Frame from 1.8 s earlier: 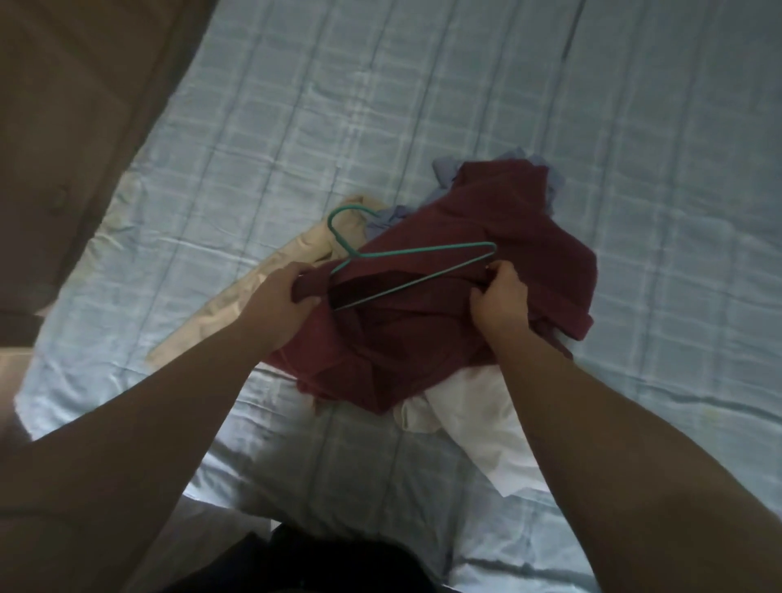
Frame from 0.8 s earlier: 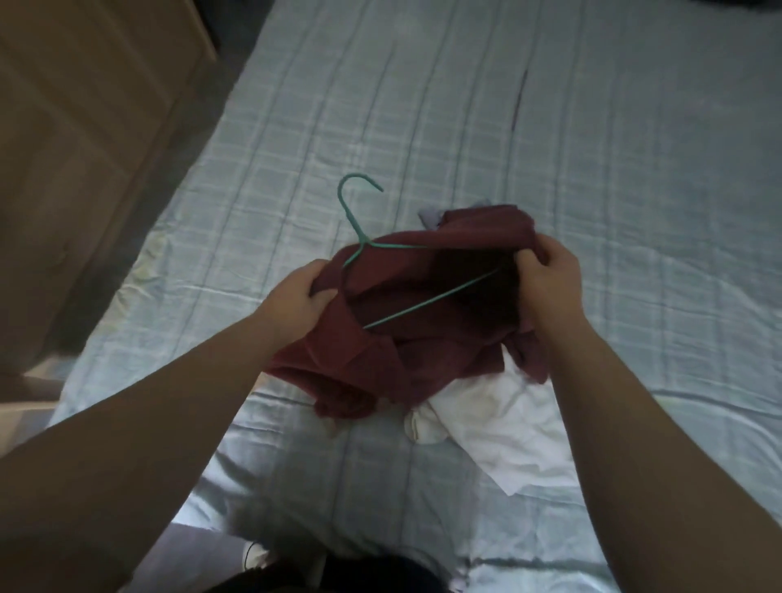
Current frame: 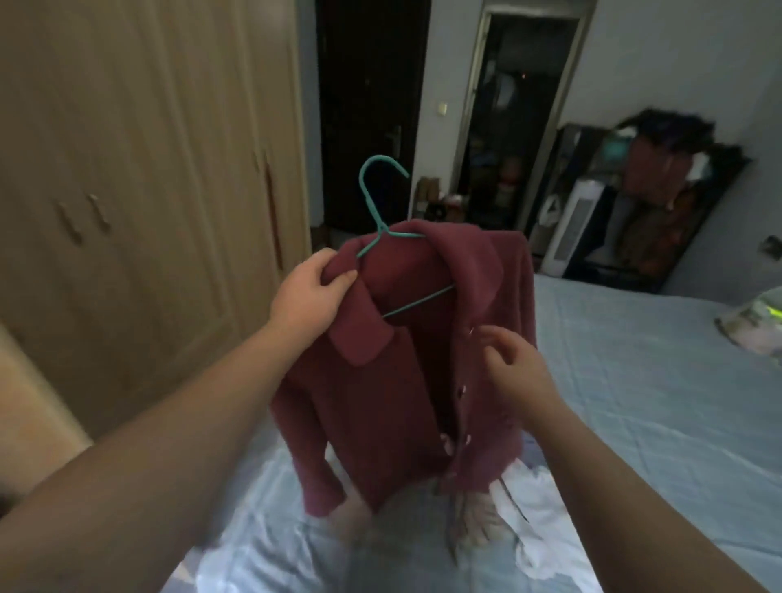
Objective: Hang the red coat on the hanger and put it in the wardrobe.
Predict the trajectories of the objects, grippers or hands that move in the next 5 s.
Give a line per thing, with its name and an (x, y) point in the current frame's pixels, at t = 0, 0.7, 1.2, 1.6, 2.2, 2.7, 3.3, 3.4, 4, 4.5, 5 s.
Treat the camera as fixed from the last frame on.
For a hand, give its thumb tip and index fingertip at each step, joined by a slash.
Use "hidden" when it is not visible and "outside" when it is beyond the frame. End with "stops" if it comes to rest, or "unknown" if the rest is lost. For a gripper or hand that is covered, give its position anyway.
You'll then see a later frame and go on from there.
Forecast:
dark red coat: (409, 373) outside outside outside outside outside hidden hidden hidden hidden hidden
teal clothes hanger: (384, 231) outside outside hidden hidden hidden hidden hidden hidden hidden hidden
left hand: (352, 271)/(352, 266) outside outside outside unknown
right hand: (486, 348)/(474, 330) outside outside outside unknown

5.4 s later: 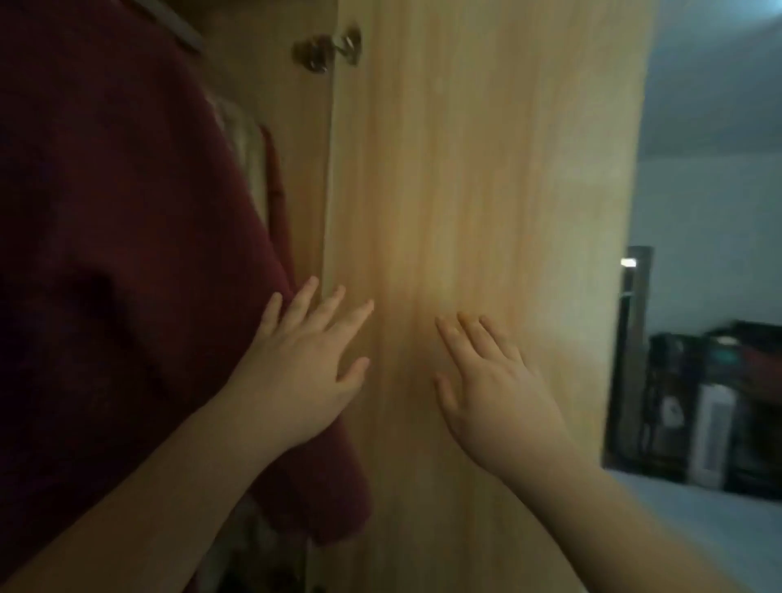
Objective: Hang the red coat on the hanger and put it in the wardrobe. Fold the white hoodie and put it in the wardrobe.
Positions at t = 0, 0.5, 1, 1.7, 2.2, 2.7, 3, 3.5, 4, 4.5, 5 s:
left hand: (370, 352)/(370, 288) outside outside outside outside outside outside outside outside outside outside
right hand: (435, 371)/(442, 314) outside outside outside outside outside outside outside outside outside outside

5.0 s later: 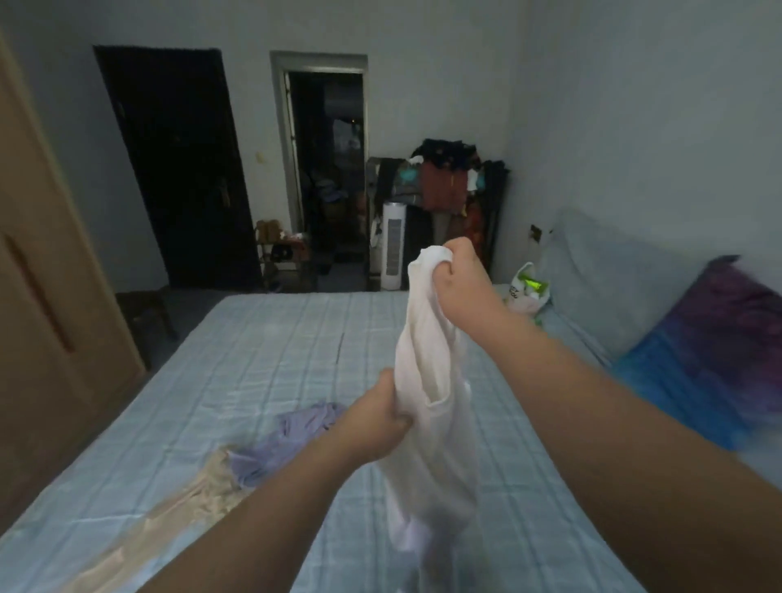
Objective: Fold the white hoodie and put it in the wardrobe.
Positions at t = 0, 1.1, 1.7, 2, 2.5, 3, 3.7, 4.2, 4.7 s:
white sweatshirt with mandala print: (434, 416) (498, 413) (403, 410) (373, 423) (367, 480) (430, 549) (460, 524) (449, 539) (450, 536)
left hand: (410, 417)/(401, 380) (425, 351)/(426, 351) (345, 289)/(340, 288) (279, 304)/(272, 314) (215, 326)/(216, 338) (305, 371)/(311, 368) (389, 403)/(388, 402) (386, 430)/(383, 430) (398, 449)/(391, 433)
right hand: (442, 257)/(442, 254) (550, 263)/(572, 270) (541, 327)/(538, 325) (494, 307)/(483, 310) (522, 310)/(525, 306) (571, 368)/(574, 370) (493, 400)/(498, 404) (469, 423)/(472, 424) (467, 439)/(469, 425)

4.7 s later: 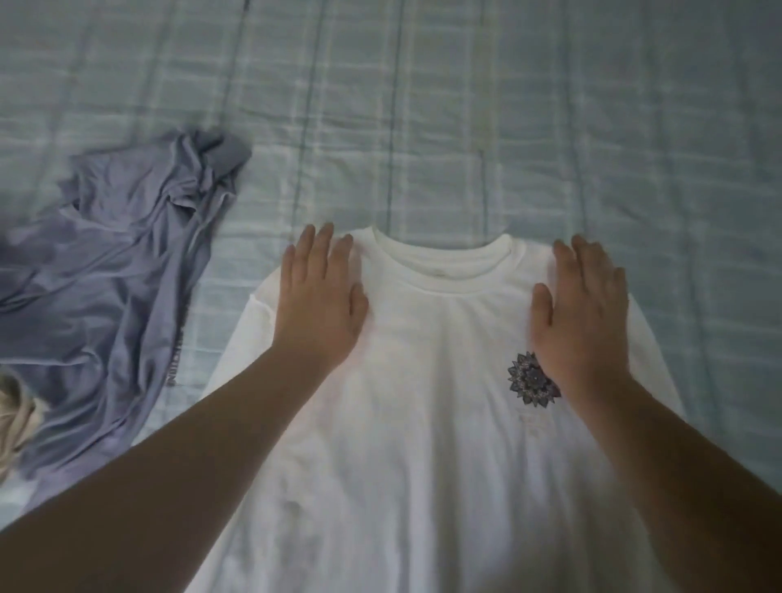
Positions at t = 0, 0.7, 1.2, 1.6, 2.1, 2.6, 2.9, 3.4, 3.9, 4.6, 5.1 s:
white sweatshirt with mandala print: (440, 471) (429, 514) (420, 587) (423, 584) (412, 584) outside (416, 499) outside outside outside outside
left hand: (352, 288)/(341, 243) outside/(343, 546) outside outside outside outside outside outside outside outside outside
right hand: (545, 288)/(563, 249) outside/(486, 579) outside outside outside outside outside outside outside outside outside

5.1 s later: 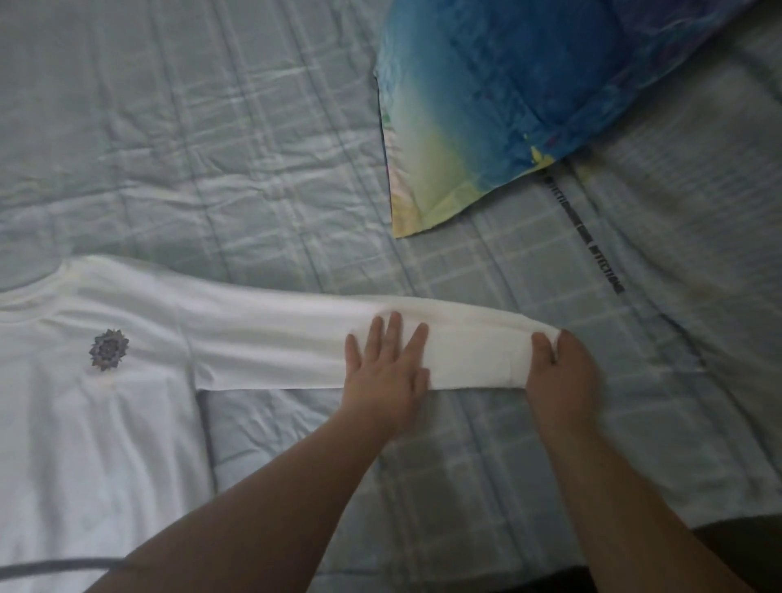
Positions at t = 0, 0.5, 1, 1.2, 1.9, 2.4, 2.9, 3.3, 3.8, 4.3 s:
white sweatshirt with mandala print: (73, 465) (18, 465) outside outside outside outside outside outside outside outside
left hand: (422, 366)/(418, 323) (332, 312)/(376, 330) (37, 377)/(54, 357) outside outside outside outside outside outside outside
right hand: (544, 336)/(549, 348) (383, 347)/(360, 342) (86, 392)/(97, 343) outside/(20, 359) outside outside outside outside outside outside

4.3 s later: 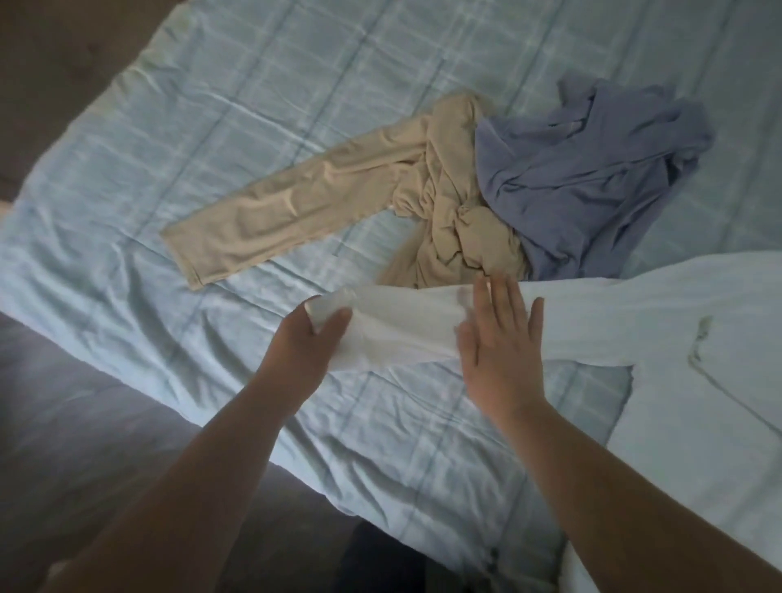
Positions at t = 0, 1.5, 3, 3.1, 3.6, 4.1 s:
white sweatshirt with mandala print: (721, 446) (707, 446) outside outside (751, 455) (746, 443)
left hand: (347, 310)/(346, 310) (319, 337)/(315, 347) (624, 380)/(647, 309) (646, 371)/(697, 306) outside outside
right hand: (469, 322)/(484, 277) (456, 346)/(461, 290) (743, 327)/(722, 344) outside outside outside

